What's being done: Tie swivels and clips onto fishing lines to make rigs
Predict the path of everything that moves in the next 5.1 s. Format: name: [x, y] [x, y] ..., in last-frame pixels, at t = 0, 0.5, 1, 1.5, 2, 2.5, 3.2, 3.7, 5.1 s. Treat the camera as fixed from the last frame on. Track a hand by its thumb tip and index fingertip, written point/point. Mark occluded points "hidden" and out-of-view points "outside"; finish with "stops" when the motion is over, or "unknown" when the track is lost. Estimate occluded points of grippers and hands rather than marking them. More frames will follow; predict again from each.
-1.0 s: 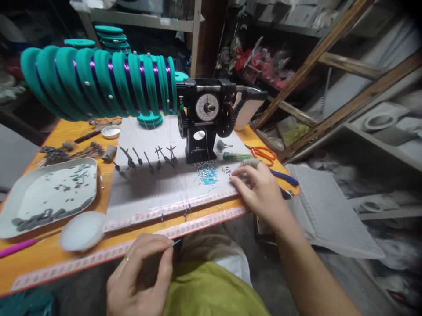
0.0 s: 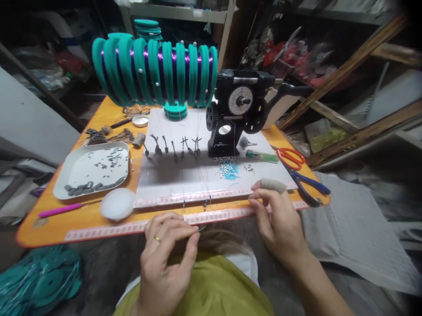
thin fishing line with blue sleeve: [199, 230] [199, 236] [197, 239] [199, 242] [200, 242] [205, 217] [202, 217] [191, 218] [206, 217]
small metal swivel: [251, 197] [210, 232] [203, 239] [209, 240] [208, 241] [229, 210] [237, 204] stops
left hand: [190, 231]/[196, 235] [187, 239]/[194, 240] [189, 239]/[196, 240] [189, 239]/[195, 236] [193, 241]/[199, 245] [179, 221]/[185, 223] [180, 223]/[183, 224] [181, 225]/[186, 225] [177, 226]/[186, 222]
right hand: [253, 200]/[247, 200] [213, 239]/[220, 240] [204, 241]/[213, 243] [212, 241]/[208, 231] [212, 241]/[206, 242] [232, 214]/[230, 213] [231, 234]/[225, 215] [199, 247]/[196, 216] [236, 242]/[229, 212]

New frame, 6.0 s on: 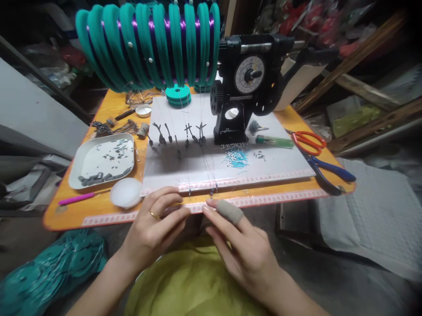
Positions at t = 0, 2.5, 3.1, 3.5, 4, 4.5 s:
thin fishing line with blue sleeve: [196, 208] [184, 219] [203, 212] [202, 209] [215, 207] [189, 215]
left hand: [181, 215]/[190, 212] [181, 220]/[186, 224] [182, 214]/[187, 213] [183, 215]/[188, 213] [182, 214]/[189, 212] [184, 221]/[186, 222]
right hand: [216, 230]/[206, 210] [271, 210]/[259, 208] [227, 237]/[214, 214] [219, 230]/[206, 205] [246, 229]/[239, 203] [276, 208]/[261, 206]

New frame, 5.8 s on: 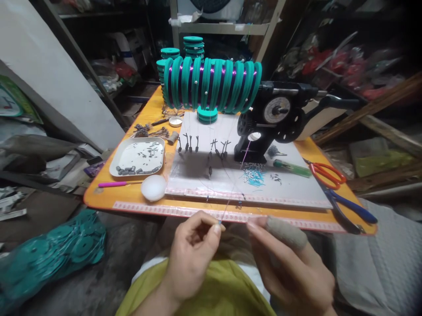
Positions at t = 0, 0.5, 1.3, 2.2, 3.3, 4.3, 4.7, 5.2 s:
thin fishing line with blue sleeve: [220, 223] [208, 217] [213, 224] [228, 223] [243, 242] [233, 237] [237, 238] [238, 237]
dark gray line sinker: [210, 169] [205, 165] [211, 155] [226, 171] [215, 174] [212, 179] [228, 176] [232, 175]
left hand: [223, 227]/[223, 235] [205, 221]/[213, 224] [214, 225]/[212, 236] [222, 236]/[230, 242] [231, 246]/[244, 251] [235, 238]/[224, 250] [235, 238]/[231, 249] [236, 239]/[229, 251]
right hand: [255, 233]/[253, 221] [224, 217]/[208, 216] [216, 239]/[215, 229] [234, 210]/[222, 209] [259, 255]/[249, 259] [248, 246]/[235, 258] [237, 247]/[242, 251] [248, 239]/[242, 237]

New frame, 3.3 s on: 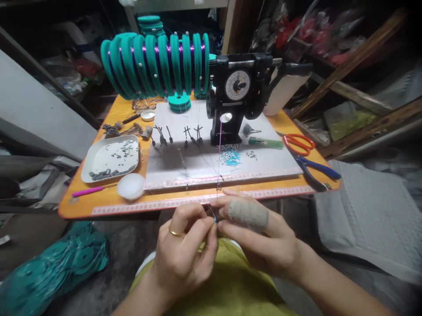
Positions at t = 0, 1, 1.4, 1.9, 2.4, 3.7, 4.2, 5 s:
thin fishing line with blue sleeve: [215, 219] [203, 217] [208, 217] [208, 216] [207, 215] [210, 219] [206, 213] [209, 212]
dark gray line sinker: [184, 162] [180, 167] [196, 161] [200, 159] [205, 158] [187, 165] [193, 163] [198, 160]
left hand: [206, 226]/[216, 228] [204, 218]/[197, 231] [206, 217]/[204, 228] [207, 218]/[202, 231] [202, 222]/[209, 224] [208, 220]/[204, 233] [205, 225]/[216, 227] [206, 227]/[219, 230]
right hand: [229, 228]/[218, 234] [218, 223]/[203, 235] [209, 226]/[213, 228] [217, 216]/[208, 216] [211, 208]/[207, 215] [219, 220]/[209, 213] [210, 200]/[205, 208] [210, 202]/[203, 209]

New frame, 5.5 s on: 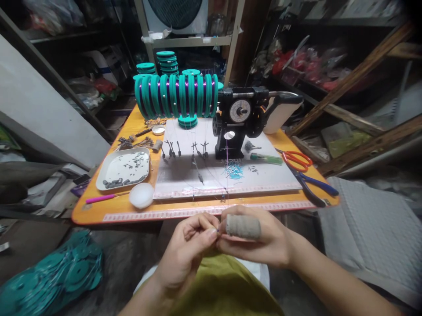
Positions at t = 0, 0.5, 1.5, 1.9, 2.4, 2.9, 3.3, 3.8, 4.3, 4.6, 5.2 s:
thin fishing line with blue sleeve: [218, 231] [217, 231] [218, 231] [223, 233] [214, 220] [208, 224] [210, 214] [214, 219] [215, 214] [215, 213] [214, 209]
dark gray line sinker: [200, 176] [196, 180] [194, 179] [208, 173] [205, 171] [205, 170] [200, 171] [193, 177] [192, 178] [208, 169] [208, 168]
left hand: [217, 228]/[210, 241] [219, 228]/[214, 239] [218, 229]/[212, 243] [216, 234]/[224, 238] [205, 229]/[215, 233] [205, 225]/[205, 235] [190, 203]/[191, 202] [213, 207]/[212, 210] [213, 218]/[217, 219] [212, 218]/[218, 218] [201, 213]/[204, 211]

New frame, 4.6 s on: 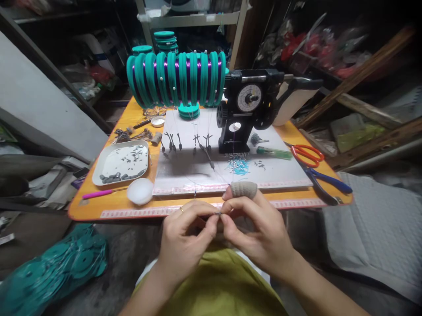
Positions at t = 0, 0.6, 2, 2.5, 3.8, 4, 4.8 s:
thin fishing line with blue sleeve: [218, 212] [217, 208] [230, 238] [214, 239] [180, 220] [206, 223] [212, 225]
dark gray line sinker: [212, 164] [212, 164] [205, 172] [195, 176] [196, 173] [188, 172] [199, 172]
left hand: [215, 218]/[222, 218] [203, 213]/[207, 211] [227, 241]/[231, 241] [212, 239]/[214, 232] [149, 222]/[155, 217] [173, 230]/[184, 218] [199, 240]/[210, 224]
right hand: [225, 215]/[223, 215] [229, 213]/[223, 211] [241, 232]/[239, 236] [227, 249]/[221, 254] [211, 232]/[208, 233] [214, 226]/[213, 228] [218, 226]/[218, 227]

